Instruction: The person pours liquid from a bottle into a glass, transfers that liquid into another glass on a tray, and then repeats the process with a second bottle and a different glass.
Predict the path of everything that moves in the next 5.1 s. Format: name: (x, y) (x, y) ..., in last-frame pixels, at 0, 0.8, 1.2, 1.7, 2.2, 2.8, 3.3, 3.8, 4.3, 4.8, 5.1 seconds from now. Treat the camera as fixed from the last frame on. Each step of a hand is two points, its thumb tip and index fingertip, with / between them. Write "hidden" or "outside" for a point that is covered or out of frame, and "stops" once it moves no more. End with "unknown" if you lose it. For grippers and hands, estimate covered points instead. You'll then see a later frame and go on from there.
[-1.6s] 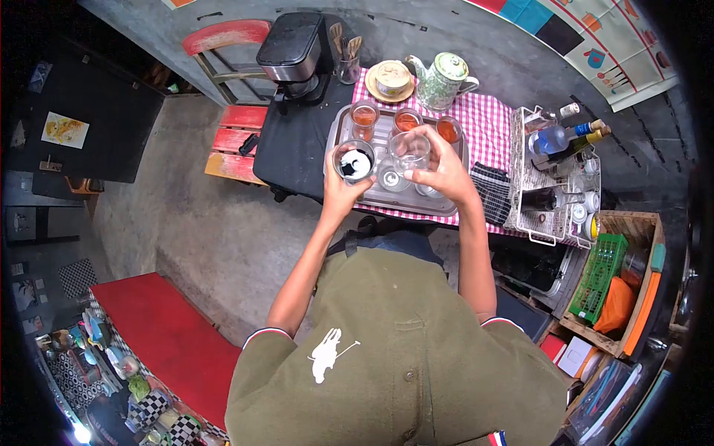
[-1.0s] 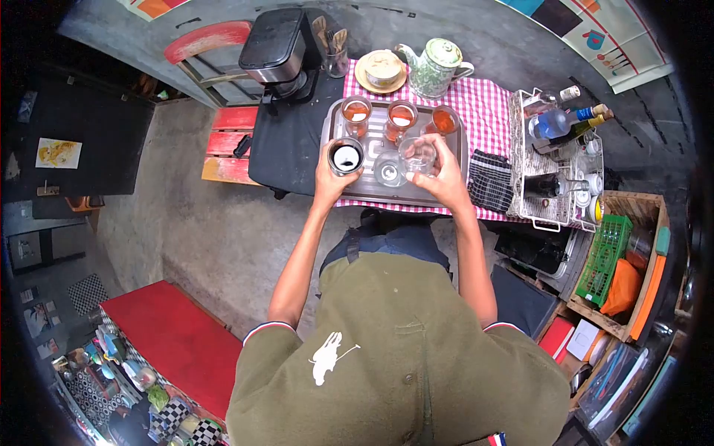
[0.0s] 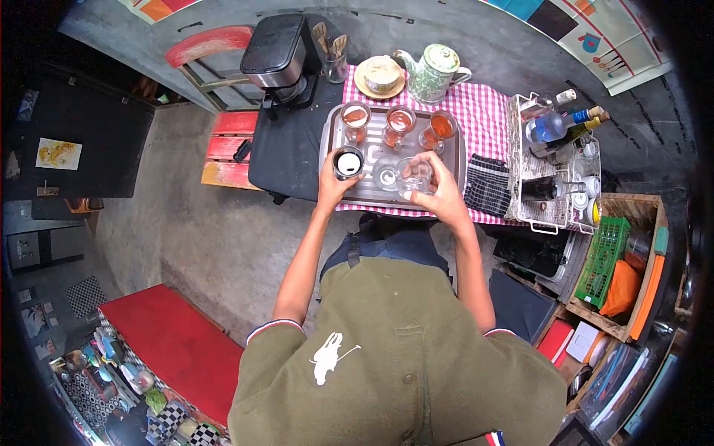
clear drinking glass: (414, 176) (419, 179) (422, 183) (429, 187) (454, 192) (528, 189) (543, 180) (543, 177) (537, 173) (529, 175) (528, 175)
left hand: (362, 177)/(342, 150) (365, 175)/(343, 147) (362, 180)/(337, 150) (328, 193)/(316, 180) (446, 218)/(447, 169) (528, 205)/(525, 168) (544, 192)/(544, 163) (548, 189)/(543, 160) (540, 187)/(537, 158) (533, 187)/(530, 161) (534, 187)/(528, 162)
right hand: (403, 196)/(412, 165) (407, 198)/(416, 169) (411, 200)/(422, 172) (418, 208)/(429, 174) (443, 213)/(457, 173) (525, 209)/(532, 172) (596, 199)/(603, 183) (547, 200)/(560, 172) (544, 190)/(558, 175) stops

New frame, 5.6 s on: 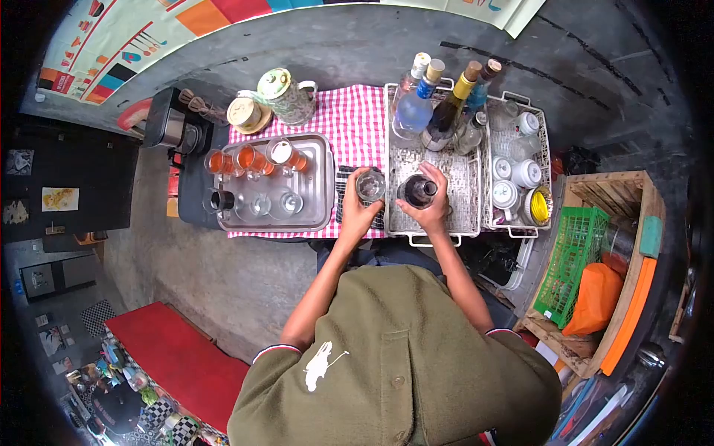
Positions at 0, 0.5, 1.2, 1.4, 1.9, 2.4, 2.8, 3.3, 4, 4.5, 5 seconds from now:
clear drinking glass: (370, 186) (371, 187) (373, 185) (376, 182) (387, 178) (387, 183) stops
clear bottle of dark liquid: (418, 191) (418, 187) (428, 185) (436, 192) (433, 208) (438, 216) (439, 225) stops
left hand: (379, 201)/(367, 170) (380, 203)/(368, 172) (383, 200)/(371, 168) (387, 198)/(374, 165) (397, 194)/(385, 160) (396, 200)/(384, 166) (398, 200)/(388, 168) stops
right hand: (396, 201)/(430, 165) (397, 195)/(422, 166) (416, 187)/(431, 159) (423, 192)/(437, 162) (414, 214)/(424, 183) (417, 225)/(425, 199) (417, 233)/(426, 208) (419, 236)/(429, 212) stops

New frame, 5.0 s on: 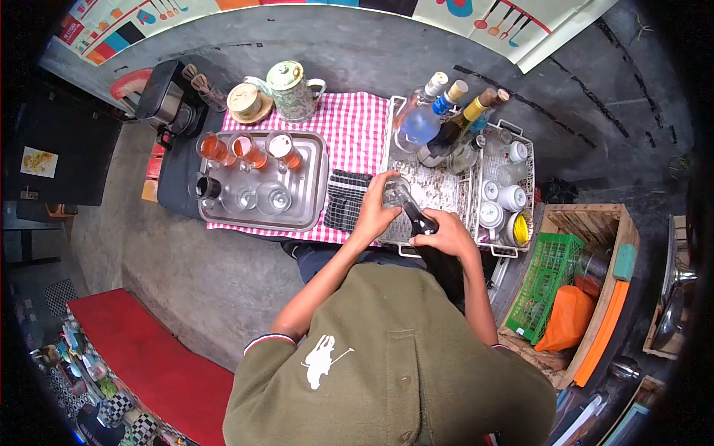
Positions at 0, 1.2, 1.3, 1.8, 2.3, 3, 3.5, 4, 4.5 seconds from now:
clear drinking glass: (395, 192) (394, 195) (393, 195) (395, 195) (397, 195) (393, 184) (385, 187) stops
clear bottle of dark liquid: (432, 237) (430, 240) (430, 240) (430, 240) (436, 238) (451, 201) (424, 186) stops
left hand: (399, 207)/(397, 175) (396, 210)/(397, 178) (396, 211)/(397, 178) (396, 211)/(397, 179) (404, 211)/(399, 173) (407, 204)/(395, 164) (398, 205)/(385, 168) stops
right hand: (414, 242)/(423, 226) (411, 246)/(421, 228) (410, 247)/(421, 228) (410, 247)/(421, 229) (415, 243)/(426, 223) (440, 199)/(453, 174) (411, 187)/(428, 168) (412, 191)/(429, 172) (412, 200)/(432, 177)

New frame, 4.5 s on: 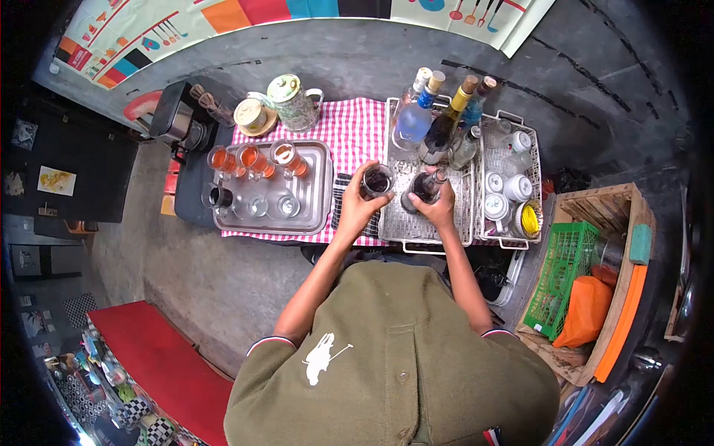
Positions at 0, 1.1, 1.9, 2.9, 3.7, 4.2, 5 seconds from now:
glass mug of dark liquid: (219, 197) (219, 197) (219, 197) (219, 197) (219, 197) (207, 202) (192, 204)
clear drinking glass: (376, 181) (373, 187) (274, 197) (222, 188) (220, 196) (198, 196) (187, 199)
left hand: (393, 197)/(377, 163) (388, 206)/(376, 169) (278, 216)/(274, 177) (220, 210)/(194, 182) (226, 206)/(216, 185) (213, 214)/(202, 187) (199, 220)/(191, 188)
right hand: (411, 195)/(428, 171) (391, 223)/(400, 189) (269, 214)/(282, 181) (215, 201)/(224, 174) (213, 208)/(220, 180) (193, 213)/(200, 180) (183, 217)/(188, 182)

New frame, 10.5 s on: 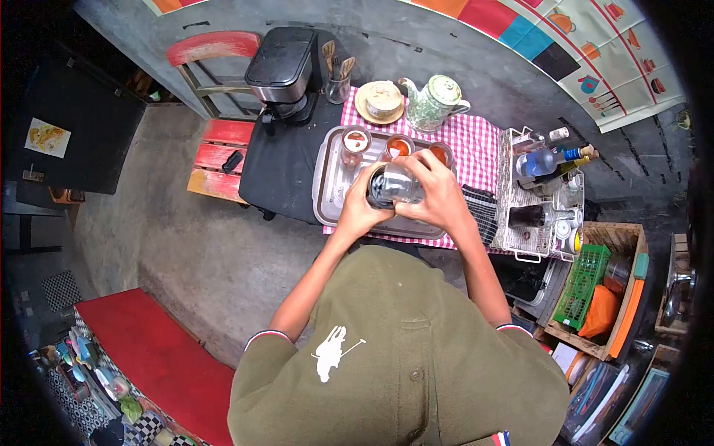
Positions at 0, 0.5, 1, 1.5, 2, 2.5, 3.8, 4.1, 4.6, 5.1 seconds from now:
glass mug of dark liquid: (378, 190) (379, 189) (382, 183) (375, 184) (357, 185) (348, 181) stops
clear drinking glass: (403, 184) (404, 176) (403, 154) (396, 159) (409, 169) (417, 182) (409, 185) (409, 188) (412, 189) (419, 205)
left hand: (395, 209)/(383, 165) (395, 209)/(382, 163) (398, 203)/(379, 158) (392, 204)/(373, 161) (374, 202)/(356, 169) (362, 196)/(342, 167) (357, 199)/(340, 168) (358, 200)/(338, 168) (346, 203)/(316, 164) (407, 230)/(405, 181)
right hand: (401, 202)/(397, 160) (405, 199)/(407, 159) (393, 172)/(417, 153) (391, 172)/(396, 154) (404, 189)/(401, 160) (409, 204)/(414, 171) (400, 205)/(404, 174) (399, 207)/(405, 176) (404, 211)/(411, 179) (411, 227)/(420, 188)

